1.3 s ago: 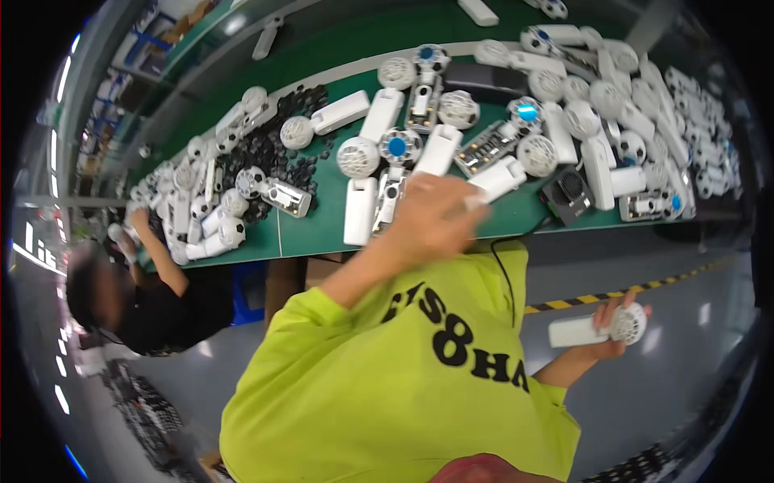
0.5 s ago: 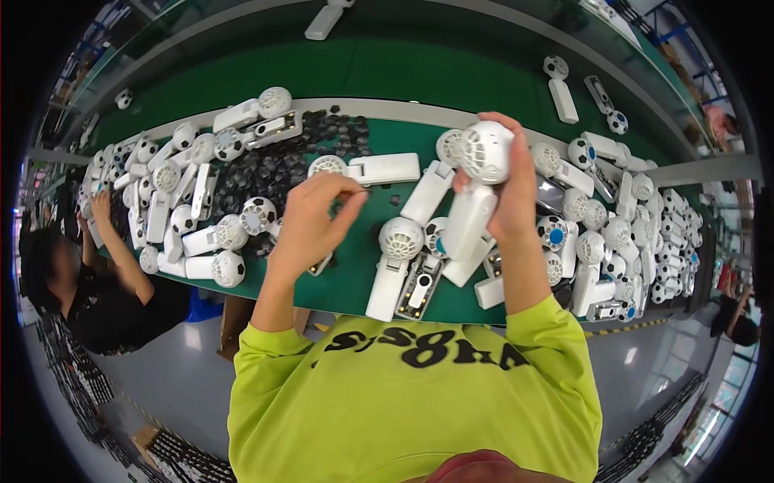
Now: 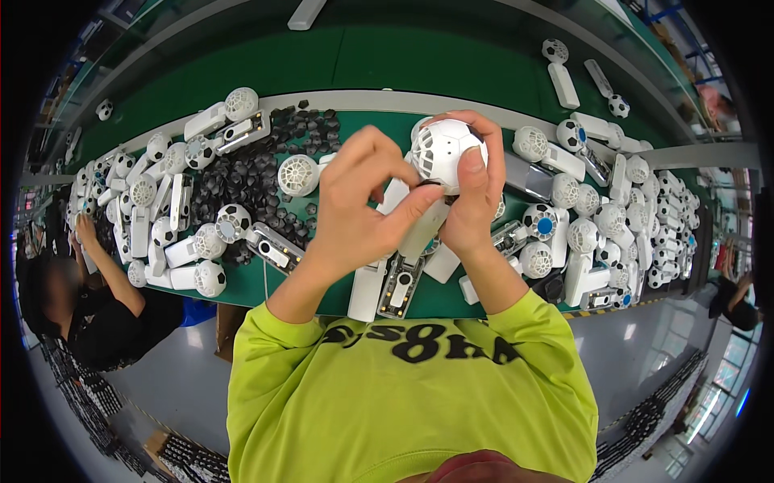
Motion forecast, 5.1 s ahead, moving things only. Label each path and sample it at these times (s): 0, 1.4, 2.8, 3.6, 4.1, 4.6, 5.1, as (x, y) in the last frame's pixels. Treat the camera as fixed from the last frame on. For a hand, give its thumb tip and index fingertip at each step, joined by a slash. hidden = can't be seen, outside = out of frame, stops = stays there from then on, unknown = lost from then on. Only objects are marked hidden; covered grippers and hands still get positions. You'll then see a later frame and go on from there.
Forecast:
white handheld soccer-ball fan: (438, 187) (421, 195) (432, 198) (431, 202) (443, 203) (455, 213) (432, 223)
left hand: (430, 192)/(407, 179) (329, 207)/(320, 203) (337, 193)/(330, 185) (349, 190)/(340, 185) (343, 180)/(345, 171) (424, 208)/(423, 218) (412, 219)/(390, 229)
right hand: (472, 149)/(451, 117) (442, 140)/(415, 116) (456, 134)/(426, 125) (449, 140)/(414, 139) (489, 153)/(440, 143) (471, 250)/(432, 186) (418, 258)/(388, 206)

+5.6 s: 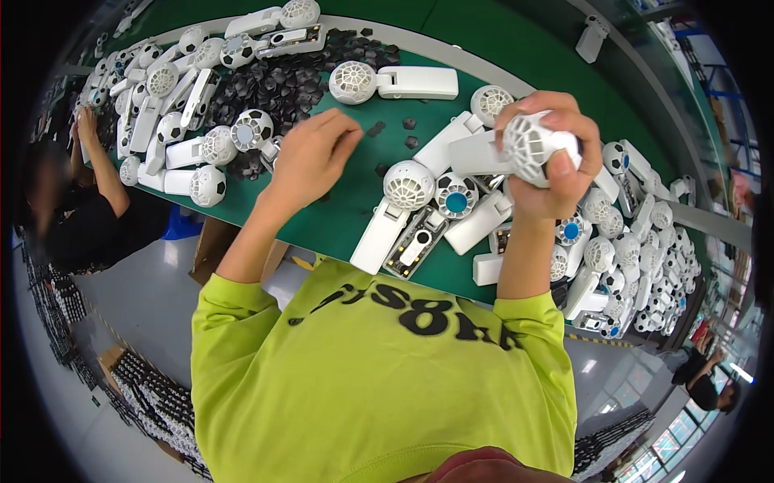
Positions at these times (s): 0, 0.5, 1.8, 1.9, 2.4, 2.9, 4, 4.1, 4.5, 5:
white handheld soccer-ball fan: (514, 150) (518, 159) (451, 203) (447, 202) (452, 189) (471, 185) (510, 148) (504, 154) (529, 158) (579, 192)
left hand: (359, 144)/(354, 140) (372, 183)/(375, 168) (425, 188)/(406, 179) (427, 193)/(409, 183) (402, 173)/(399, 151) (427, 154)/(423, 138) (361, 200)/(353, 188) (359, 200)/(350, 190) (378, 182)/(361, 176) (394, 182)/(386, 178)
right hand: (560, 157)/(541, 117) (567, 166)/(546, 120) (437, 229)/(445, 162) (433, 227)/(437, 164) (405, 203)/(402, 165) (418, 194)/(425, 156) (529, 125)/(527, 96) (519, 129)/(516, 100) (555, 118)/(551, 100) (542, 156)/(570, 133)

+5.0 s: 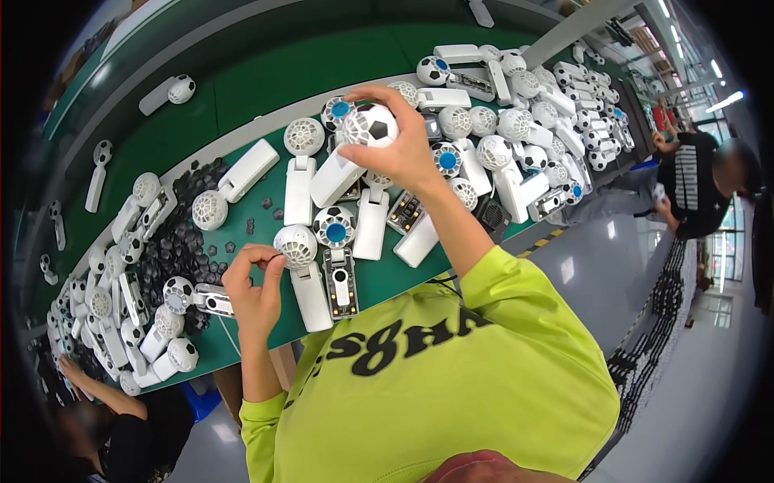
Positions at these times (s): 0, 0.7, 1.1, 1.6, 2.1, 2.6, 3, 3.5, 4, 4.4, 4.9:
white handheld soccer-ball fan: (353, 147) (336, 161) (293, 172) (307, 167) (341, 65) (336, 38) (332, 21) stops
white handheld soccer-ball fan: (167, 93) (167, 93) (167, 93) (167, 93) (167, 93) (167, 93) (174, 82) (141, 140) (117, 203) (276, 134) (286, 141)
small black pentagon piece: (278, 254) (336, 173) (336, 229) hidden hidden hidden hidden hidden hidden hidden hidden
small black pentagon piece: hidden hidden hidden hidden hidden hidden hidden hidden (242, 210) (288, 208) (293, 210)
left hand: (281, 255)/(273, 258) (307, 173)/(300, 162) (339, 232)/(323, 228) (337, 230)/(303, 189) (299, 189)/(282, 168) (229, 242)/(216, 240) (209, 234)/(200, 225) (200, 234)/(197, 240) (237, 212)/(234, 214) (289, 214)/(273, 215) (298, 203)/(272, 179)
right hand: (347, 141)/(352, 104) (331, 237)/(322, 174) (325, 243)/(309, 184) (323, 245)/(314, 183) (357, 115)/(364, 83) (315, 43)/(320, 11) (268, 68)/(274, 33) (282, 87)/(277, 67) (260, 122)/(251, 107) (305, 181)/(315, 101) (300, 200)/(328, 114)

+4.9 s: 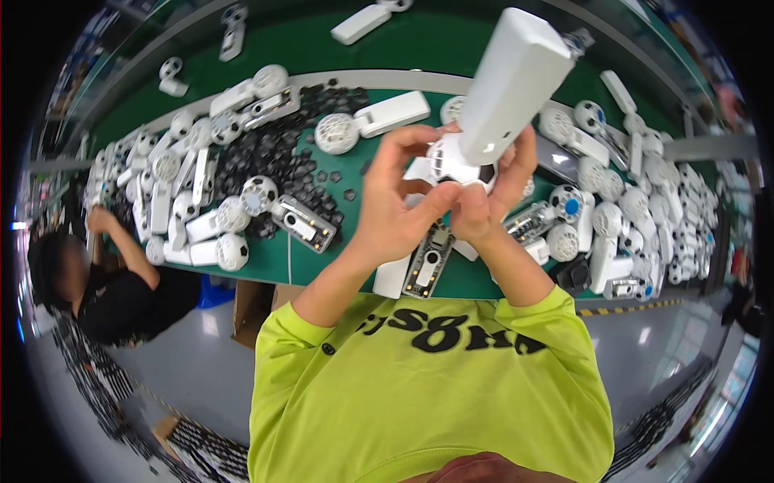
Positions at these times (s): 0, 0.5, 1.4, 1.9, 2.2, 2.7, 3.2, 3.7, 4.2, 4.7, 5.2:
white handheld soccer-ball fan: (490, 121) (406, 109) (478, 110) (474, 114) (476, 110) (481, 109) (462, 115) (513, 120) (517, 119) (492, 121) (456, 138)
small black pentagon piece: hidden hidden hidden hidden hidden hidden hidden hidden hidden (433, 168) (428, 190)
left hand: (458, 178)/(440, 141) (314, 170)/(309, 165) (432, 177)/(419, 164) (455, 167)/(434, 139) (442, 178)/(424, 145) (432, 179)/(421, 171) (431, 179)/(415, 149) (393, 163)/(389, 154) (397, 161)/(386, 159) (425, 172)/(424, 162) (426, 194)/(421, 165)
right hand: (461, 176)/(520, 114) (456, 100)/(467, 70) (445, 110)/(433, 104) (443, 123)/(429, 110) (436, 126)/(434, 107) (438, 128)/(442, 100) (423, 142)/(429, 111) (467, 115)/(452, 94) (483, 117)/(447, 100) (467, 139)/(444, 102) (447, 144)/(419, 134)

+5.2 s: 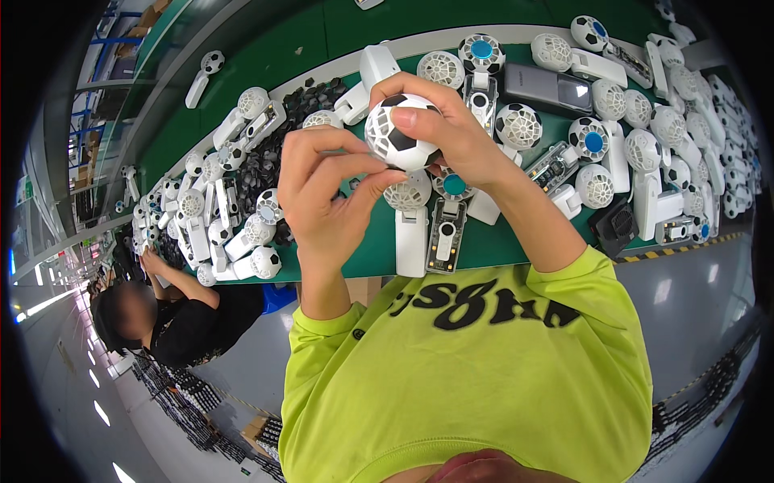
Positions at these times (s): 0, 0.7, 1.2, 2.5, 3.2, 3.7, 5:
white handheld soccer-ball fan: (397, 111) (404, 117) (294, 130) (385, 97) (379, 105) (409, 101) (427, 104)
left hand: (401, 175)/(379, 150) (326, 152)/(318, 146) (349, 167)/(341, 159) (404, 135)/(362, 114) (393, 147)/(357, 144) (367, 142)/(361, 135) (417, 127)/(374, 97)
right hand: (395, 120)/(377, 116) (398, 108)/(401, 77) (313, 145)/(296, 99) (381, 80)/(362, 50) (370, 105)/(358, 48) (411, 74)/(400, 37) (422, 86)/(424, 44)

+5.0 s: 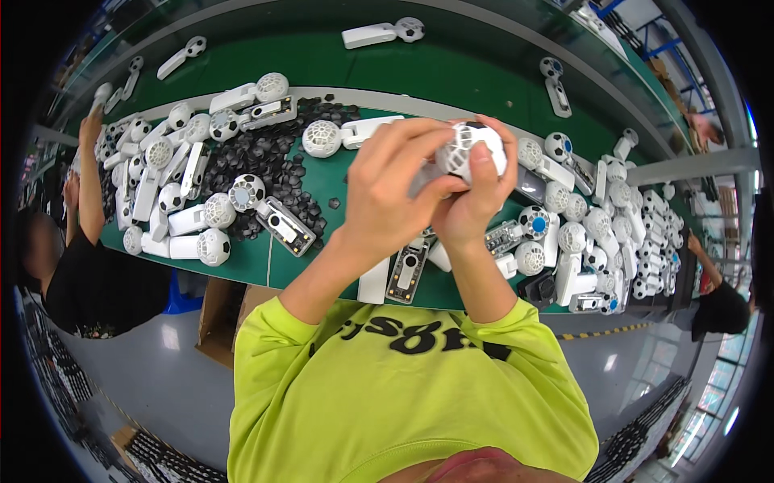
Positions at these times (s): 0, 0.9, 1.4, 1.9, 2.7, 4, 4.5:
white handheld soccer-ball fan: (466, 157) (541, 96) stops
white handheld soccer-ball fan: (352, 134) (438, 89) (488, 133) (444, 153) (441, 173) (468, 152) (479, 159)
small black pentagon piece: hidden hidden hidden hidden hidden (401, 145) (438, 142)
left hand: (452, 170)/(440, 135) (352, 94)/(347, 78) (349, 147)/(348, 135) (400, 150)/(401, 141) (451, 166)/(433, 133) (391, 147)/(393, 140) (424, 149)/(429, 142)
right hand: (476, 144)/(480, 117) (419, 83)/(416, 79) (531, 100)/(487, 101) (472, 122)/(445, 115) (469, 153)/(451, 120) (489, 124)/(481, 103) (469, 157)/(497, 119)

